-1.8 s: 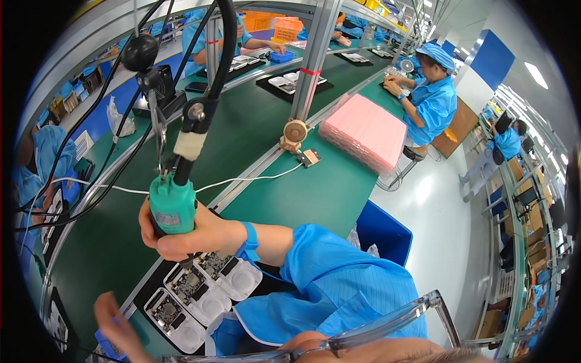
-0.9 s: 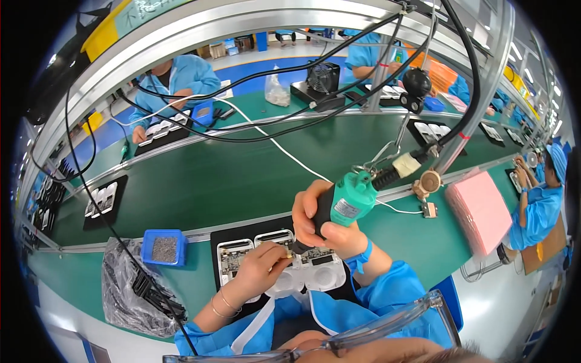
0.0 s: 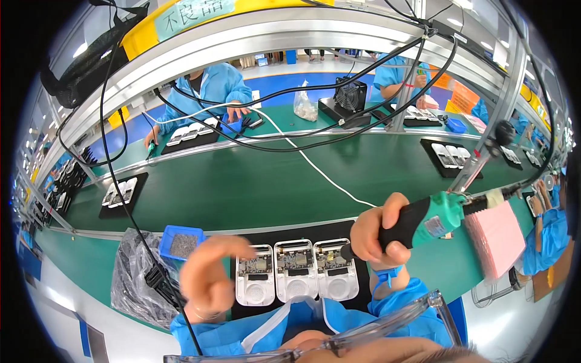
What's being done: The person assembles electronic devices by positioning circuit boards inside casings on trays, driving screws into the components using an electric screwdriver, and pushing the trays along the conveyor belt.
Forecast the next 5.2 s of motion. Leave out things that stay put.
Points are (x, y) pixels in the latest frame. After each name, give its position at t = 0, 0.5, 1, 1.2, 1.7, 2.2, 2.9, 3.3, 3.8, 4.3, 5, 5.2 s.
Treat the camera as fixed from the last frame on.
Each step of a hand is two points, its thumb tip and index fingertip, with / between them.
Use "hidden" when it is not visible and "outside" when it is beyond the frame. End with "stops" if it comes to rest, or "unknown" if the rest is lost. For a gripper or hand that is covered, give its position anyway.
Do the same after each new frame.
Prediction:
green and black electric screwdriver: (418, 224) (416, 225) (363, 259) (354, 252) (350, 245) (344, 239) (341, 238) stops
left hand: (238, 281)/(234, 252) outside (312, 285)/(314, 265) (311, 279)/(311, 261) (318, 280)/(314, 263) (317, 273)/(312, 256) (317, 271)/(311, 256) (316, 271)/(309, 254) (317, 270)/(308, 250) stops
right hand: (390, 251)/(384, 218) (395, 257)/(391, 222) (332, 290)/(318, 272) (324, 285)/(309, 265) (327, 281)/(316, 257) (322, 273)/(312, 250) (319, 269)/(309, 245) (318, 268)/(307, 245) stops

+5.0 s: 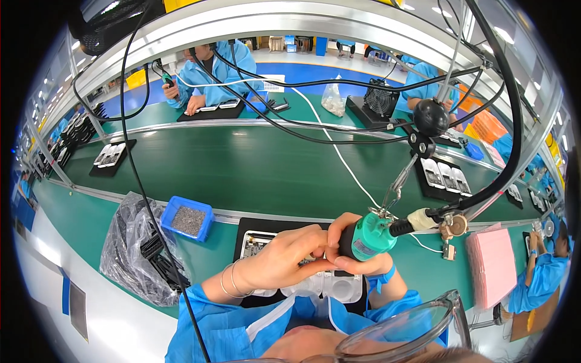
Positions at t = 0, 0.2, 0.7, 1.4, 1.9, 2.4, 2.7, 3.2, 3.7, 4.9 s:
green and black electric screwdriver: (365, 239) (364, 238) (365, 237) (365, 236) (365, 238) (343, 236) (339, 235) (379, 209) (405, 205) (392, 264)
left hand: (332, 266)/(334, 247) (330, 266)/(333, 246) (331, 264)/(333, 243) (330, 263)/(332, 244) (332, 265)/(333, 245) (318, 260)/(319, 240) (315, 257)/(315, 237) (252, 248)/(256, 238) (222, 295)/(218, 284) (266, 302)/(273, 294)
right hand: (336, 265)/(331, 242) (336, 266)/(330, 242) (335, 265)/(330, 241) (336, 263)/(331, 240) (336, 264)/(331, 241) (321, 258)/(319, 241) (322, 261)/(318, 233) (348, 227)/(349, 208) (362, 212)/(373, 189) (369, 276)/(379, 263)

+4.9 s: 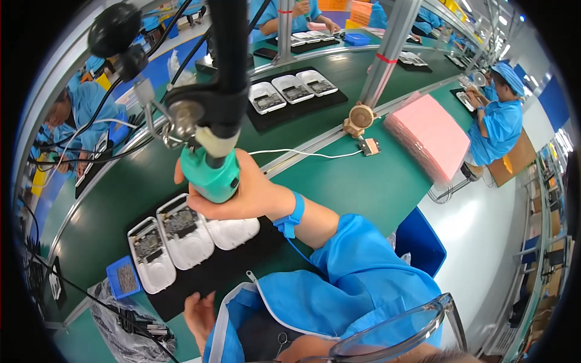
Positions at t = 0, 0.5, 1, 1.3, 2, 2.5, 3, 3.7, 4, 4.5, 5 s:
green and black electric screwdriver: (212, 174) (269, 257) (304, 231) (288, 228) (285, 131) (268, 154) (275, 144) (245, 154) (236, 158) (250, 167) (239, 169)
black tray with three white casings: (195, 243) (196, 172) (263, 102) (268, 101) (250, 118) stops
left hand: (196, 294)/(197, 282) (203, 226)/(205, 213) (267, 127)/(267, 120) (278, 120)/(279, 119) (233, 169)/(243, 168) (240, 179)/(248, 182) (229, 153)/(240, 158) (206, 175)/(208, 170) (206, 198)/(196, 159) (250, 214)/(193, 161) (258, 218)/(201, 161)
right hand: (193, 204)/(188, 181) (264, 290)/(246, 262) (290, 270)/(273, 243) (280, 270)/(256, 242) (253, 167)/(244, 138) (241, 182)/(236, 151) (248, 175)/(244, 142) (225, 179)/(220, 153) (218, 188)/(215, 162) (222, 203)/(220, 176) (222, 208)/(220, 182)

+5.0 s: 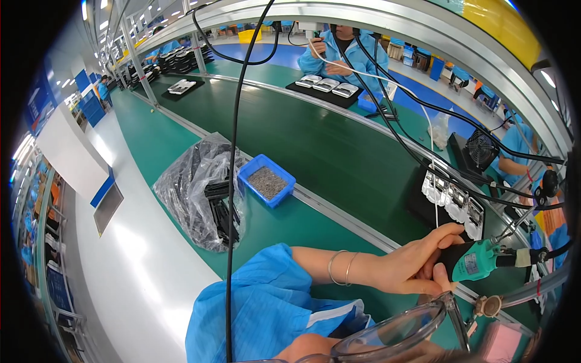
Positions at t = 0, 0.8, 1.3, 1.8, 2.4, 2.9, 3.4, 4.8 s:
right hand: (436, 266)/(443, 248) (438, 261)/(444, 247) (441, 261)/(446, 247) (438, 259)/(449, 239) (428, 259)/(446, 233) (427, 259)/(448, 232) (428, 259)/(447, 233) (431, 253)/(444, 232)

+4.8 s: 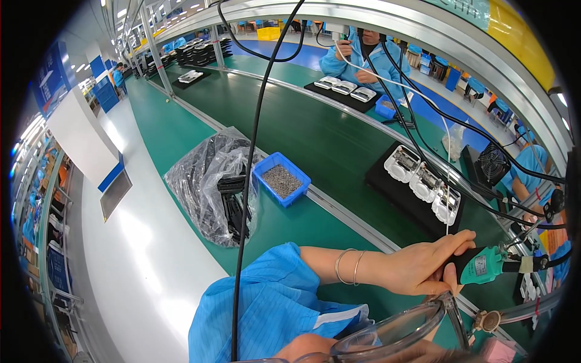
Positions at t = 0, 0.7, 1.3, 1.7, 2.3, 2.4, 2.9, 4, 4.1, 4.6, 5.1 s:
green and black electric screwdriver: (475, 266) (473, 265) (473, 264) (472, 269) (493, 275) (497, 276) (496, 271) (503, 280) (503, 285) (506, 285) (489, 288)
left hand: (439, 296)/(467, 229) (440, 294)/(466, 229) (440, 294)/(464, 230) (439, 288)/(468, 235) (394, 338)/(402, 329) (408, 338)/(415, 332) (405, 344)/(416, 333) (418, 349)/(424, 343) (433, 339)/(434, 327) (413, 347)/(423, 329) (471, 291)/(487, 262)
right hand: (435, 261)/(449, 241) (441, 261)/(451, 245) (447, 263)/(453, 250) (444, 266)/(456, 254) (473, 277)/(482, 258) (479, 277)/(487, 259) (476, 269)/(483, 252) (479, 279)/(488, 262) (481, 282)/(489, 266) (485, 282)/(493, 267) (467, 294)/(474, 275)

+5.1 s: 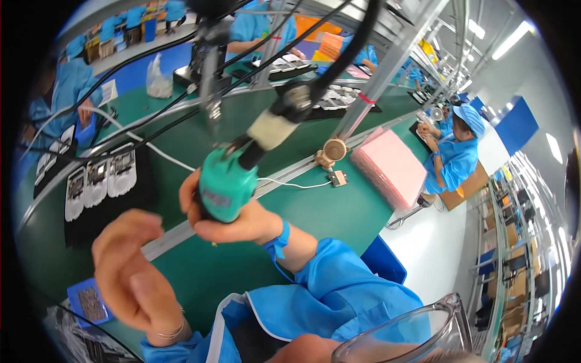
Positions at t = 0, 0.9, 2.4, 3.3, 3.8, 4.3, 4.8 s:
green and black electric screwdriver: (224, 186) (202, 220) (226, 208) (239, 198) (244, 192) (250, 187) (308, 143)
left hand: (143, 295)/(124, 238) (219, 247)/(180, 196) (244, 231)/(209, 183) (257, 218)/(222, 174) (258, 210)/(228, 167) (235, 204)/(216, 158) (174, 155)/(179, 154)
right hand: (198, 235)/(187, 204) (193, 264)/(181, 228) (218, 250)/(203, 214) (231, 239)/(216, 207) (237, 231)/(220, 202) (240, 221)/(230, 195) (279, 165)/(275, 142)

